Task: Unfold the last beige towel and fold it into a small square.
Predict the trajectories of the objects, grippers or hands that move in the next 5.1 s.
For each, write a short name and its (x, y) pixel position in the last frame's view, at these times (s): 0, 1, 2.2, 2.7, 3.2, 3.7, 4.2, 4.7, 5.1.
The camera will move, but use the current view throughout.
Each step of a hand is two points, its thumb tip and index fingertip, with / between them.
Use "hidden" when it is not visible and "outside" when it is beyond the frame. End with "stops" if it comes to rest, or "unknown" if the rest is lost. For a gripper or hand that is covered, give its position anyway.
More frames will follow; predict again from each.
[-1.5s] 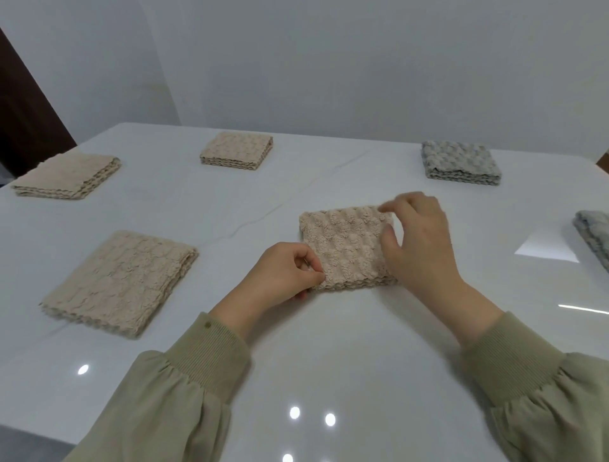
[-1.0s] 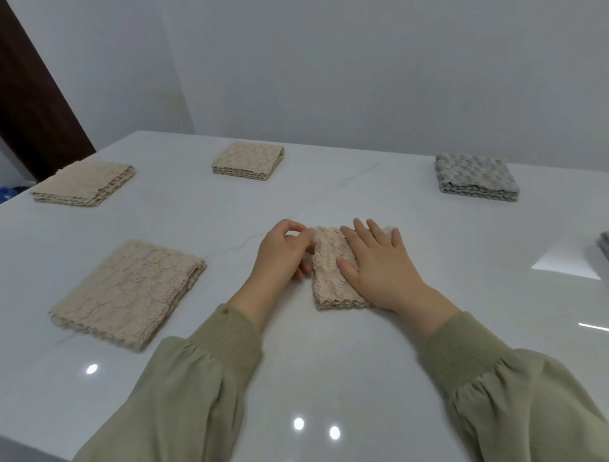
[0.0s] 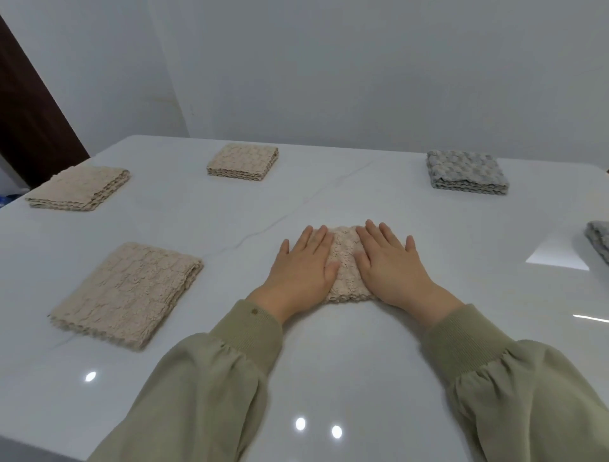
beige bubble-textured towel: (348, 264) (356, 268) (560, 367) (539, 354) (548, 348) (544, 343) (547, 339) (533, 340) (522, 342)
left hand: (334, 258)/(330, 230) (321, 241)/(305, 235) (506, 324)/(476, 290) (489, 312)/(460, 282) (487, 295)/(462, 277) (490, 293)/(462, 275) (500, 389)/(448, 372) (558, 375)/(488, 382) (560, 373)/(489, 384)
right hand: (357, 248)/(359, 224) (375, 241)/(384, 240) (587, 325)/(602, 322) (573, 315)/(581, 313) (595, 308)/(575, 294) (594, 315)/(578, 293) (561, 256)/(515, 257) (506, 281)/(455, 286) (510, 280)/(460, 279)

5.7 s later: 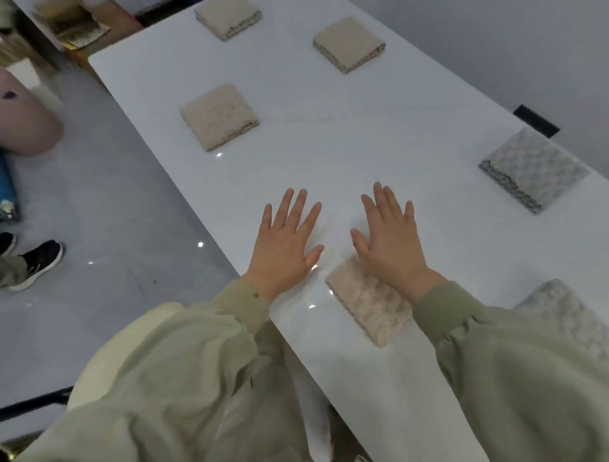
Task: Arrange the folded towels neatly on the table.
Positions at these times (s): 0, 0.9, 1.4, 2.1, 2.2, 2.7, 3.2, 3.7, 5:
beige basket-weave towel: (220, 116) (220, 116) (220, 116) (227, 118) (227, 118) (226, 119) (227, 121) (236, 120) (236, 120)
left hand: (319, 243)/(313, 202) (257, 157)/(266, 130) (207, 77)/(219, 67) (215, 92)/(227, 84) (215, 88)/(227, 79) (218, 87)/(231, 80) (221, 88)/(234, 83) (192, 82)/(203, 80) (196, 97)/(197, 82)
right hand: (355, 227)/(365, 196) (283, 155)/(310, 146) (243, 126)/(268, 126) (240, 112)/(266, 112) (241, 111)/(267, 114) (239, 111)/(264, 113) (241, 112)/(266, 113) (264, 111)/(279, 103) (237, 75)/(246, 69)

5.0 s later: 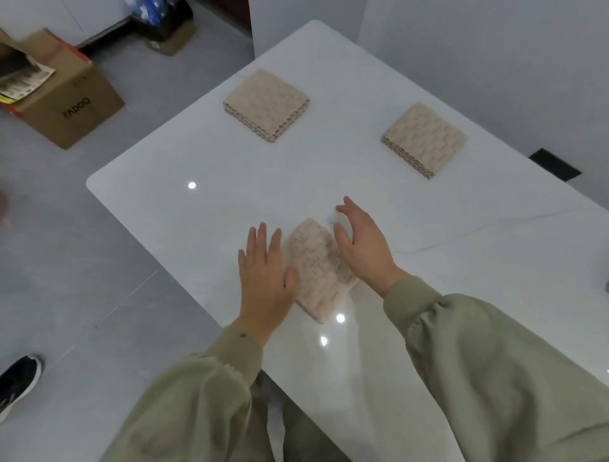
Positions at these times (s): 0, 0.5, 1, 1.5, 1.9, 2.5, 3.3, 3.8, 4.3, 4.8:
beige basket-weave towel: (266, 104) (266, 104) (266, 104) (266, 104) (270, 109) (263, 109) (262, 105) (255, 89) stops
left hand: (288, 261)/(275, 229) (205, 173)/(211, 126) (187, 111)/(197, 68) (217, 87)/(222, 74) (249, 64)/(258, 62) (252, 75)/(262, 67) (251, 78)/(262, 61) (215, 64)/(238, 42) (205, 43)/(232, 30) (256, 66)/(284, 66)
right hand: (336, 224)/(337, 205) (238, 172)/(268, 151) (206, 116)/(251, 111) (268, 106)/(295, 103) (295, 98)/(314, 96) (283, 99)/(304, 93) (284, 97)/(306, 97) (226, 73)/(258, 79) (210, 62)/(239, 73) (248, 94)/(267, 110)

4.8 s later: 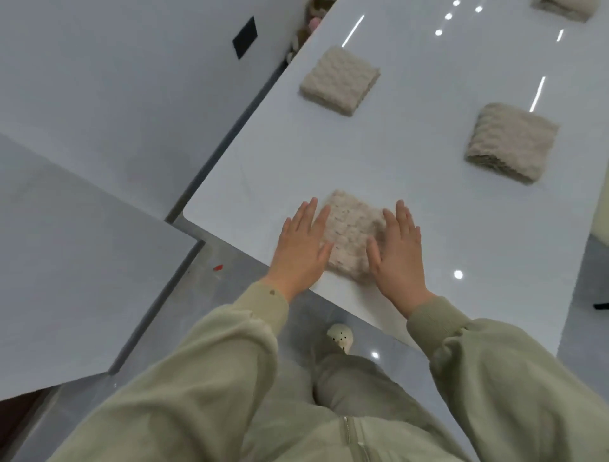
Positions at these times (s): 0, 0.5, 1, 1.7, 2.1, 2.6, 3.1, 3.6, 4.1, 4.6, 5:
left hand: (329, 237)/(324, 202) (333, 209)/(331, 191) (339, 207)/(336, 188) (343, 206)/(350, 176) (329, 154)/(341, 123) (304, 87)/(309, 65) (321, 52)/(323, 47) (324, 53)/(327, 44) (321, 58)/(322, 37) (305, 94)/(323, 68) (305, 118)/(336, 99)
right hand: (371, 235)/(386, 208) (386, 235)/(404, 221) (388, 232)/(403, 220) (397, 220)/(419, 207) (358, 161)/(382, 140) (339, 107)/(361, 100) (364, 71)/(381, 67) (362, 66)/(376, 62) (361, 62)/(377, 58) (328, 102)/(354, 96) (312, 141)/(345, 146)

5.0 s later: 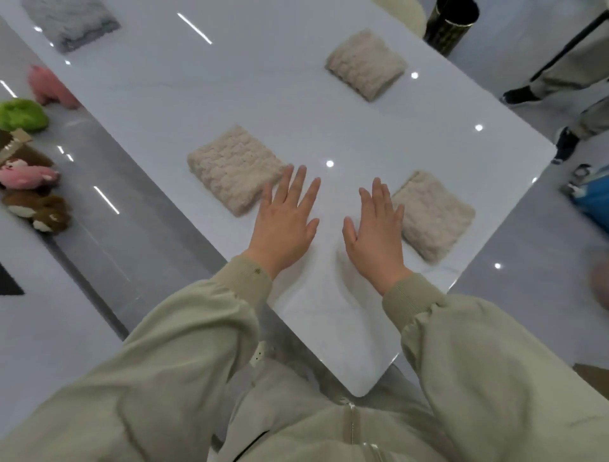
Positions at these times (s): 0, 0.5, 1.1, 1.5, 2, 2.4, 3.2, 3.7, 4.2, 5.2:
beige basket-weave towel: (237, 169) (237, 169) (237, 169) (235, 166) (241, 172) (246, 178) (257, 189) stops
gray textured towel: (69, 19) (69, 19) (69, 19) (69, 19) (69, 19) (69, 19) (69, 19) (69, 19) (69, 18) (81, 19)
left hand: (316, 214)/(314, 174) (349, 203)/(358, 170) (253, 134)/(269, 112) (218, 130)/(230, 119) (220, 137)/(232, 123) (221, 142)/(232, 126) (137, 84)/(152, 58) outside outside outside
right hand: (349, 215)/(365, 186) (365, 217)/(381, 195) (281, 171)/(306, 164) (260, 175)/(285, 170) (256, 172)/(278, 169) (258, 177)/(283, 174) (172, 99)/(198, 82) (91, 25)/(122, 23) (72, 12)/(107, 18) (93, 13)/(123, 18)

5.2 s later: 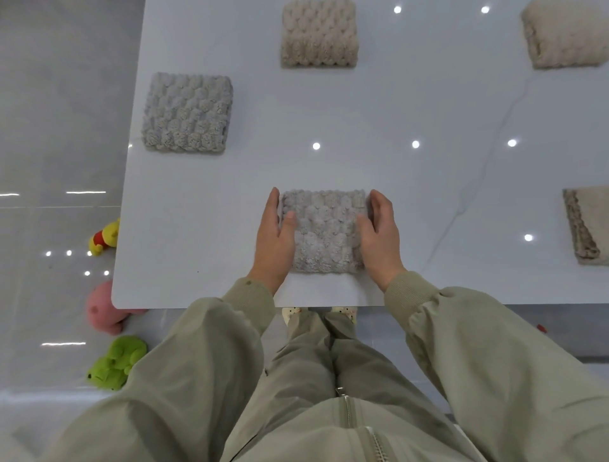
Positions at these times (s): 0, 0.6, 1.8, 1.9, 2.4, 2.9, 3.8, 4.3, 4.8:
gray textured towel: (325, 231) (328, 226) (322, 223) (323, 225) (330, 214) stops
left hand: (289, 212)/(275, 191) (277, 219)/(266, 200) (318, 249)/(286, 264) (322, 246)/(288, 258) (278, 245)/(237, 241) (177, 256)/(150, 224) (132, 109)/(125, 99) (146, 94)/(141, 80) (155, 89)/(145, 71)
right hand: (359, 214)/(373, 192) (364, 203)/(373, 179) (317, 189)/(294, 184) (317, 197)/(295, 194) (284, 193)/(267, 177) (200, 222)/(202, 193) (214, 105)/(227, 92) (209, 90)/(221, 75) (205, 87)/(218, 71)

